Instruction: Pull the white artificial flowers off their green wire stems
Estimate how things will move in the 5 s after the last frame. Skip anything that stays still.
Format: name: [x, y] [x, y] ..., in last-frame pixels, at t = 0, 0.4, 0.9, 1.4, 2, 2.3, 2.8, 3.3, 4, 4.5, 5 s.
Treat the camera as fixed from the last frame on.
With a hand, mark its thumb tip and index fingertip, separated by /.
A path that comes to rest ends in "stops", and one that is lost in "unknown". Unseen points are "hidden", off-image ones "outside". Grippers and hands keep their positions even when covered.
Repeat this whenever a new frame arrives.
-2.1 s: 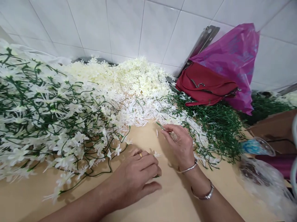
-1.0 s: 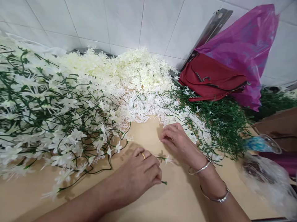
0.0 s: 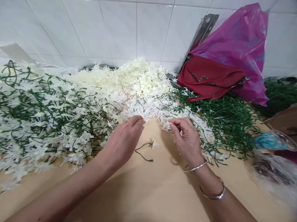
green wire stem with white flower: [139, 152] [139, 152] [139, 152] [139, 152] [139, 152] [139, 152] [153, 150] [144, 157] [143, 160] stops
small white artificial flower: hidden [141, 109] [150, 116] [162, 129] [162, 132] [168, 126] [166, 129] [158, 138] [152, 141] [149, 143] [150, 145]
left hand: [144, 127]/[146, 127] [138, 113]/[141, 117] [150, 115]/[150, 115] [163, 130]/[160, 127] [165, 135]/[162, 132] [157, 152]/[157, 150] [152, 154]/[151, 156] [146, 145]/[148, 143] [148, 144]/[148, 146] stops
right hand: [173, 123]/[168, 123] [173, 124]/[169, 126] [173, 126]/[175, 127] [168, 131]/[170, 135] [163, 132]/[164, 127] [170, 127]/[171, 127] [165, 130]/[168, 129] [159, 139]/[160, 137] [151, 143]/[155, 142] [147, 144]/[152, 143] [146, 145]/[150, 144]

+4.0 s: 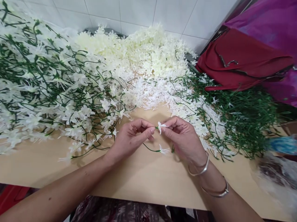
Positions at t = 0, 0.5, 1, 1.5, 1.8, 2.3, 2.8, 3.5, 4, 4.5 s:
V-shaped green wire stem: [173, 149] [173, 149] [173, 149] [173, 149] [173, 149] [173, 149] [173, 149] [175, 142] [177, 137] [162, 128]
left hand: [156, 129]/[155, 131] [153, 129]/[152, 132] [153, 130]/[153, 132] [152, 127]/[152, 129] [154, 129]/[154, 131] [153, 128]/[153, 130] [93, 109]/[92, 95] [155, 145]/[161, 143] [158, 136]/[162, 137] [162, 125]/[165, 120]
right hand: [160, 128]/[164, 128] [154, 129]/[160, 129] [153, 130]/[157, 130] [157, 128]/[158, 123] [156, 129]/[158, 129] [158, 128]/[159, 125] [179, 123]/[178, 123] [170, 139]/[164, 139] [184, 132]/[181, 135] [167, 124]/[162, 125]

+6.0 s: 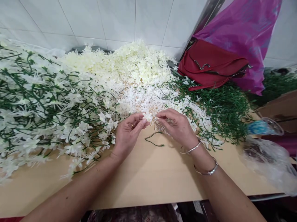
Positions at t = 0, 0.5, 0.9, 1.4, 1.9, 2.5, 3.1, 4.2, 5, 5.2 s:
V-shaped green wire stem: [150, 139] [150, 139] [150, 139] [150, 139] [150, 139] [150, 139] [150, 139] [156, 139] [154, 136] [148, 126]
small white artificial flower: [148, 117] [144, 118] [147, 118] [152, 118] [151, 118] [152, 118] [152, 118] [173, 107] [162, 115] [161, 115]
left hand: [148, 119]/[145, 116] [146, 117]/[142, 119] [146, 118]/[145, 118] [151, 122]/[151, 119] [151, 122]/[151, 118] [152, 121]/[151, 119] [153, 119]/[152, 120] [156, 133]/[157, 131] [152, 130]/[154, 131] [147, 121]/[149, 118]
right hand: [159, 118]/[155, 117] [159, 116]/[158, 118] [154, 119]/[151, 120] [152, 119]/[156, 115] [152, 119]/[155, 116] [153, 119]/[156, 115] [153, 118]/[152, 115] [170, 107]/[174, 107] [161, 113]/[163, 115] [162, 115]/[161, 116]

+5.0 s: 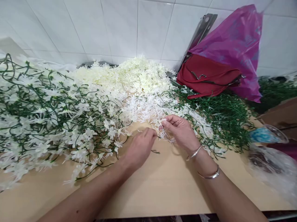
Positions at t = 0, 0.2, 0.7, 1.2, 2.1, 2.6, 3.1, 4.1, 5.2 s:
V-shaped green wire stem: [154, 143] [148, 133] [150, 138] [149, 141] [149, 141] [149, 142] [150, 143] stops
small white artificial flower: [161, 123] [160, 123] [157, 127] [156, 129] [154, 127] [156, 131] [155, 131] hidden [146, 134]
left hand: [153, 137]/[154, 138] [148, 128]/[149, 125] [151, 129]/[152, 132] [152, 130]/[152, 133] [152, 129]/[152, 132] [153, 131]/[153, 134] [153, 132]/[153, 135] [147, 127]/[153, 124] [153, 115]/[153, 118]
right hand: [160, 121]/[163, 122] [161, 123]/[161, 124] [156, 126]/[157, 129] [154, 128]/[156, 130] [157, 125]/[155, 124] [154, 130]/[158, 131] [154, 130]/[158, 129] [155, 125]/[154, 125] [170, 117]/[168, 119]

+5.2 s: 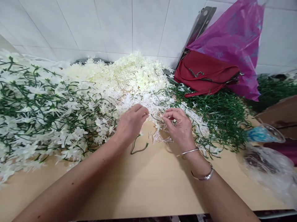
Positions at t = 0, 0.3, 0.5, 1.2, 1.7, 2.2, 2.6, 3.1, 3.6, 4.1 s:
small white artificial flower: [148, 115] [145, 115] [146, 122] [147, 124] [148, 123] [149, 124] [151, 123] [152, 125] [150, 126] [151, 130]
left hand: [147, 114]/[148, 116] [145, 115]/[143, 114] [147, 122]/[145, 120] [149, 125]/[151, 123] [148, 126]/[148, 123] [145, 127]/[152, 122] [148, 128]/[151, 124] [148, 128]/[151, 125] [148, 125]/[146, 129] [151, 124]/[149, 131]
right hand: [165, 116]/[163, 118] [159, 118]/[161, 117] [156, 122]/[158, 121] [150, 126]/[149, 128] [152, 124]/[152, 126] [149, 125]/[150, 127] [154, 125]/[152, 127] [155, 124]/[154, 125] [150, 125]/[150, 124] [153, 127]/[149, 127]

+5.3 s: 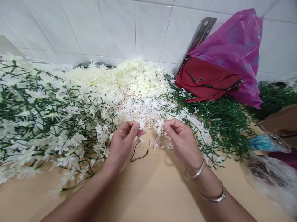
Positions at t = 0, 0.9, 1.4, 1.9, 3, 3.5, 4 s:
V-shaped green wire stem: [135, 155] [135, 155] [145, 155] [136, 144] [138, 157] stops
small white artificial flower: [141, 139] hidden hidden [147, 134] [151, 153] stops
small white artificial flower: [159, 126] [153, 132] [159, 127] [154, 135] [144, 142] [141, 141] [144, 140]
left hand: [142, 123]/[141, 130] [149, 134]/[151, 136] [146, 154]/[144, 152] [136, 141]/[137, 141] [142, 143]/[141, 146] [141, 142]/[140, 146] [141, 142]/[142, 144]
right hand: [160, 125]/[161, 129] [151, 134]/[154, 123] [157, 127]/[161, 127] [152, 135]/[153, 133] [141, 143]/[145, 143] [139, 141]/[144, 141] [146, 139]/[144, 134]

